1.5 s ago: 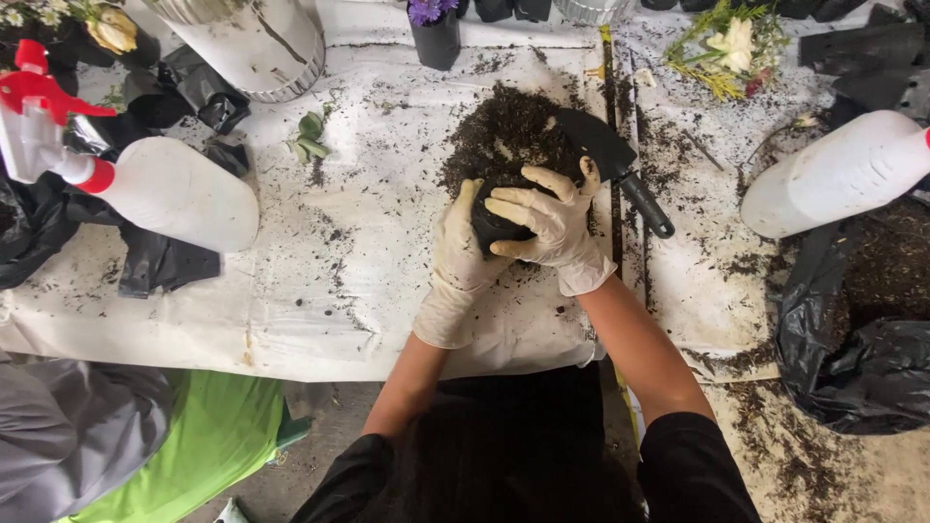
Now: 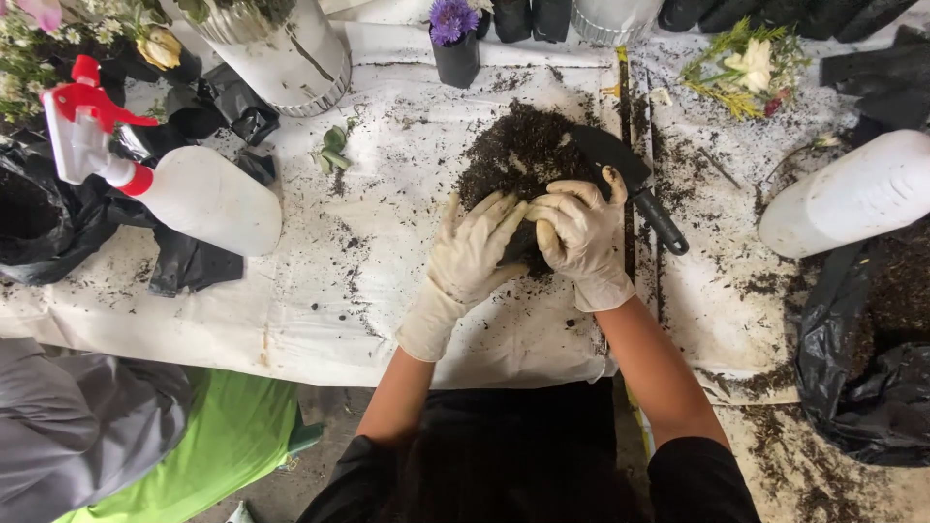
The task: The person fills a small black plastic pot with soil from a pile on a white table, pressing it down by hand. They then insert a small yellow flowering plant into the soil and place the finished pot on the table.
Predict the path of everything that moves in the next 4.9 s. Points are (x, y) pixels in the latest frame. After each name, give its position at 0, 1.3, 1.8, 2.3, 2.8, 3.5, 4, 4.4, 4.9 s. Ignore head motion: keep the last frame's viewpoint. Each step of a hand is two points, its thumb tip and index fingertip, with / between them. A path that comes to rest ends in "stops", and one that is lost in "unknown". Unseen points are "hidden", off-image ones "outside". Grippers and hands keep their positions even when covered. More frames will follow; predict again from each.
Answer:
small black plastic pot: (523, 240) (534, 235) (532, 236) (538, 223) (532, 224) (525, 226) stops
left hand: (523, 263)/(525, 207) (537, 246)/(535, 215) (527, 242)/(538, 221) (540, 242)/(549, 228) (545, 240)/(550, 225) (524, 230)/(528, 224) (527, 239)/(532, 230) (515, 234)/(525, 230) (489, 235)/(511, 226)
right hand: (534, 220)/(528, 214) (537, 195)/(547, 216) (534, 217)/(547, 239) (541, 213)/(544, 230) (541, 216)/(552, 233) (557, 203)/(554, 212) (516, 251)/(524, 232) (526, 233)/(521, 238) (510, 259)/(515, 228)

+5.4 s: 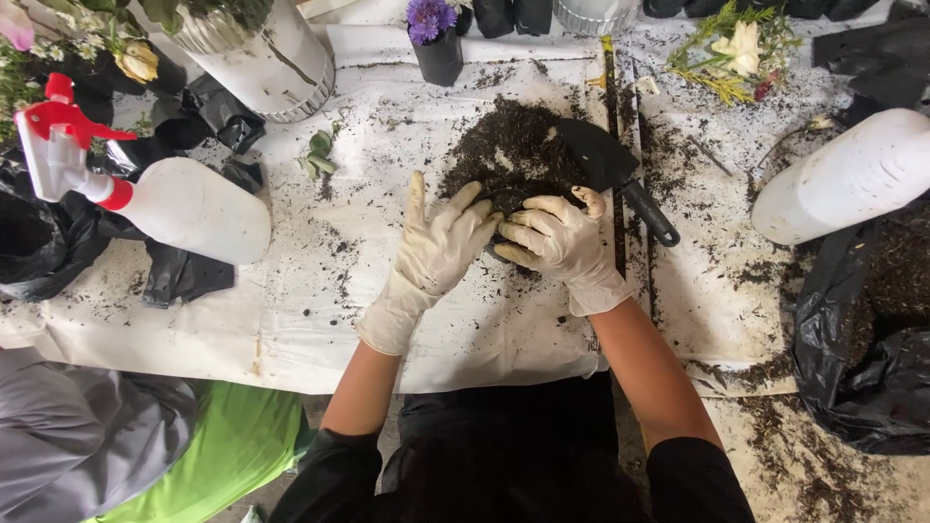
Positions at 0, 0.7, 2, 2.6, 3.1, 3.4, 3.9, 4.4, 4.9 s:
left hand: (489, 220)/(487, 222) (504, 223)/(493, 221) (504, 261)/(502, 228) (521, 239)/(500, 222) (518, 245)/(495, 244) (515, 242)/(499, 244) (515, 240)/(504, 242) (512, 248)/(508, 252) (513, 255)/(510, 265)
right hand: (494, 248)/(502, 229) (494, 241)/(501, 227) (525, 243)/(516, 212) (495, 267)/(508, 228) (495, 252)/(515, 234) (494, 264)/(511, 235) (502, 260)/(529, 235) stops

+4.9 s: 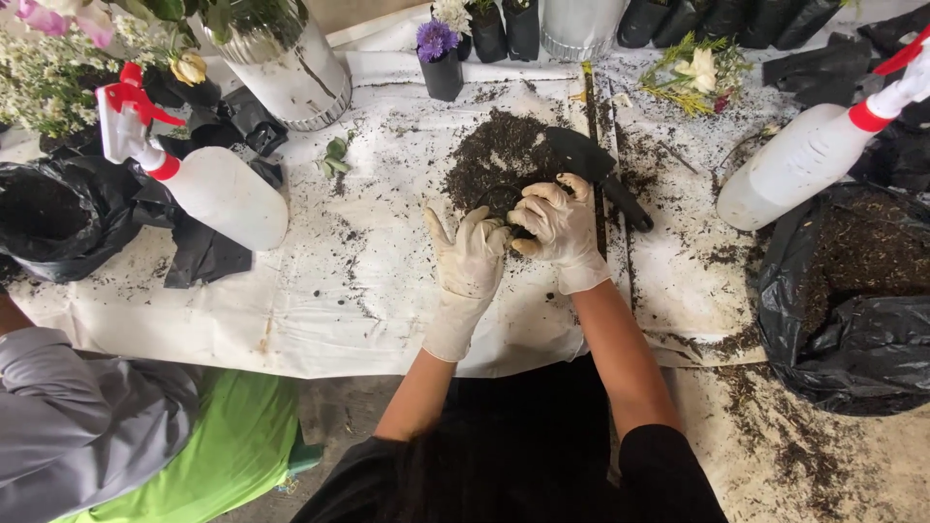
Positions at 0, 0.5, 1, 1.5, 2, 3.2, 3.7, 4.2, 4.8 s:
left hand: (505, 228)/(503, 236) (505, 228)/(504, 236) (523, 235)/(510, 216) (524, 244)/(499, 190) (517, 249)/(466, 196) (519, 255)/(474, 199) (518, 265)/(474, 200) (520, 261)/(474, 202) (506, 251)/(508, 164)
right hand: (498, 237)/(520, 213) (504, 234)/(521, 210) (522, 222)/(529, 191) (550, 163)/(558, 148) (521, 183)/(523, 191) (496, 168)/(496, 169) (491, 220)/(487, 181) (507, 233)/(488, 195) (496, 237)/(509, 164)

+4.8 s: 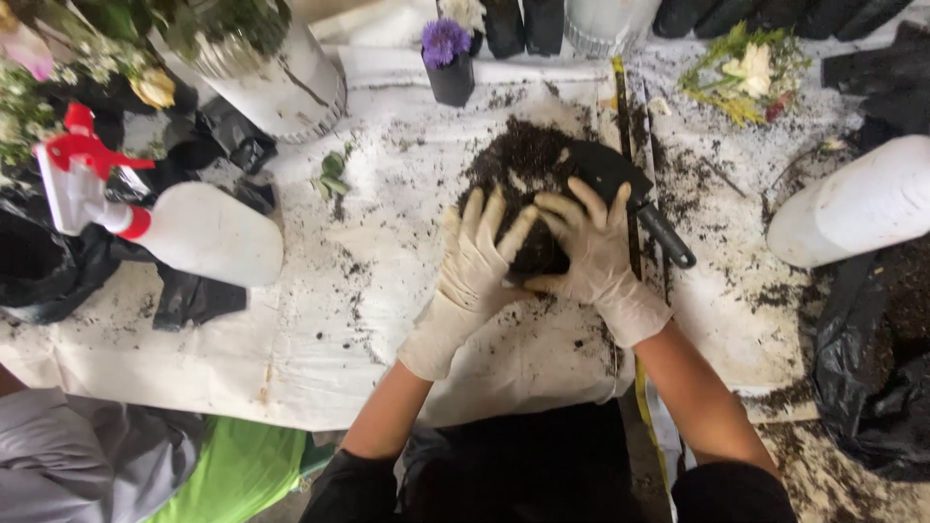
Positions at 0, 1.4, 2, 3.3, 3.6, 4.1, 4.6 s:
small black plastic pot: (536, 244) (555, 211) (547, 216) stops
left hand: (526, 293)/(531, 204) (544, 299)/(562, 211) (546, 304)/(566, 219) (545, 252)/(531, 219) (551, 258)/(524, 216) (561, 247)/(531, 199) (568, 255)/(544, 189)
right hand: (516, 286)/(530, 199) (562, 186)/(562, 167) (553, 194)/(543, 187) (536, 231)/(534, 207) (536, 234)/(536, 206) (535, 237)/(539, 202) (537, 232)/(549, 191)

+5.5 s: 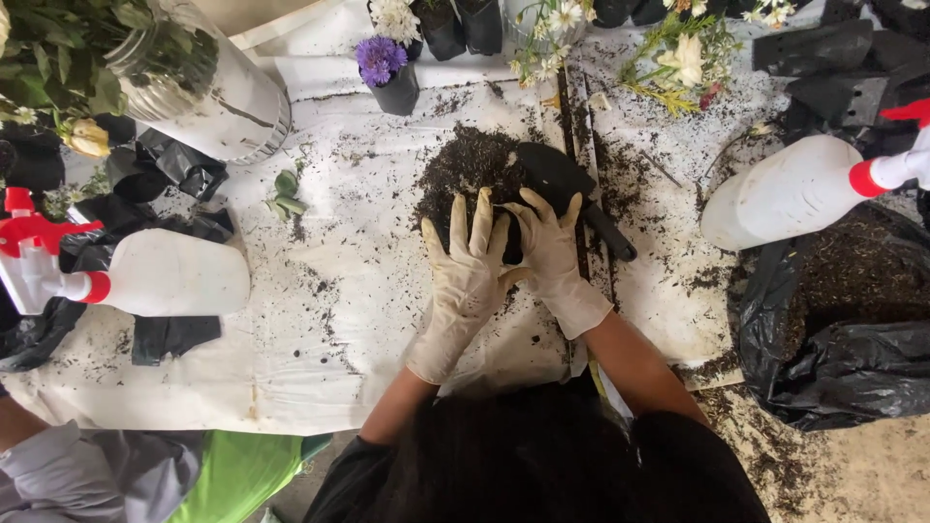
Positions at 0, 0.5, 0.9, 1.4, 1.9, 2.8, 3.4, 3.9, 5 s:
small black plastic pot: (504, 237) (504, 235) (502, 235) (494, 238) (495, 235) (498, 237) (495, 242) (492, 238) (486, 234)
thin twig: (661, 169) (661, 169) (661, 169) (661, 169) (661, 169) (661, 169) (647, 178) (631, 189) hidden
left hand: (533, 275)/(508, 215) (537, 281)/(518, 230) (531, 271)/(523, 231) (496, 261)/(501, 255) (497, 259)/(500, 263) (481, 254)/(487, 252) (509, 290)/(485, 180) (512, 272)/(495, 197) (509, 268)/(492, 197)
right hand: (488, 253)/(500, 200) (485, 262)/(494, 204) (482, 272)/(488, 209) (481, 277)/(485, 209) (480, 278)/(488, 203) (485, 280)/(500, 191) (635, 168)/(631, 157) (634, 180)/(637, 171) (489, 242)/(484, 227)

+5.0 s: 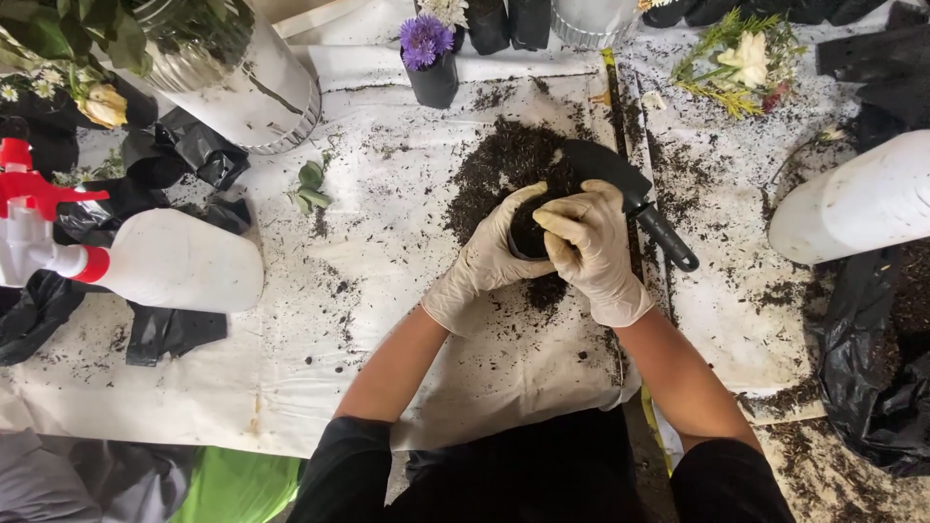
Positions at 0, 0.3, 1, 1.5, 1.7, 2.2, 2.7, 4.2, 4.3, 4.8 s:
left hand: (560, 268)/(543, 186) (560, 269)/(541, 186) (552, 271)/(538, 182) (559, 268)/(547, 189) (554, 271)/(538, 181) (539, 271)/(536, 184) (557, 269)/(538, 179) (548, 261)/(541, 179) (548, 258)/(541, 179) (542, 247)/(538, 175)
right hand: (544, 233)/(539, 216) (551, 255)/(534, 205) (559, 250)/(537, 205) (560, 248)/(536, 206) (567, 260)/(540, 209) (565, 263)/(529, 220) (558, 263)/(530, 214) stops

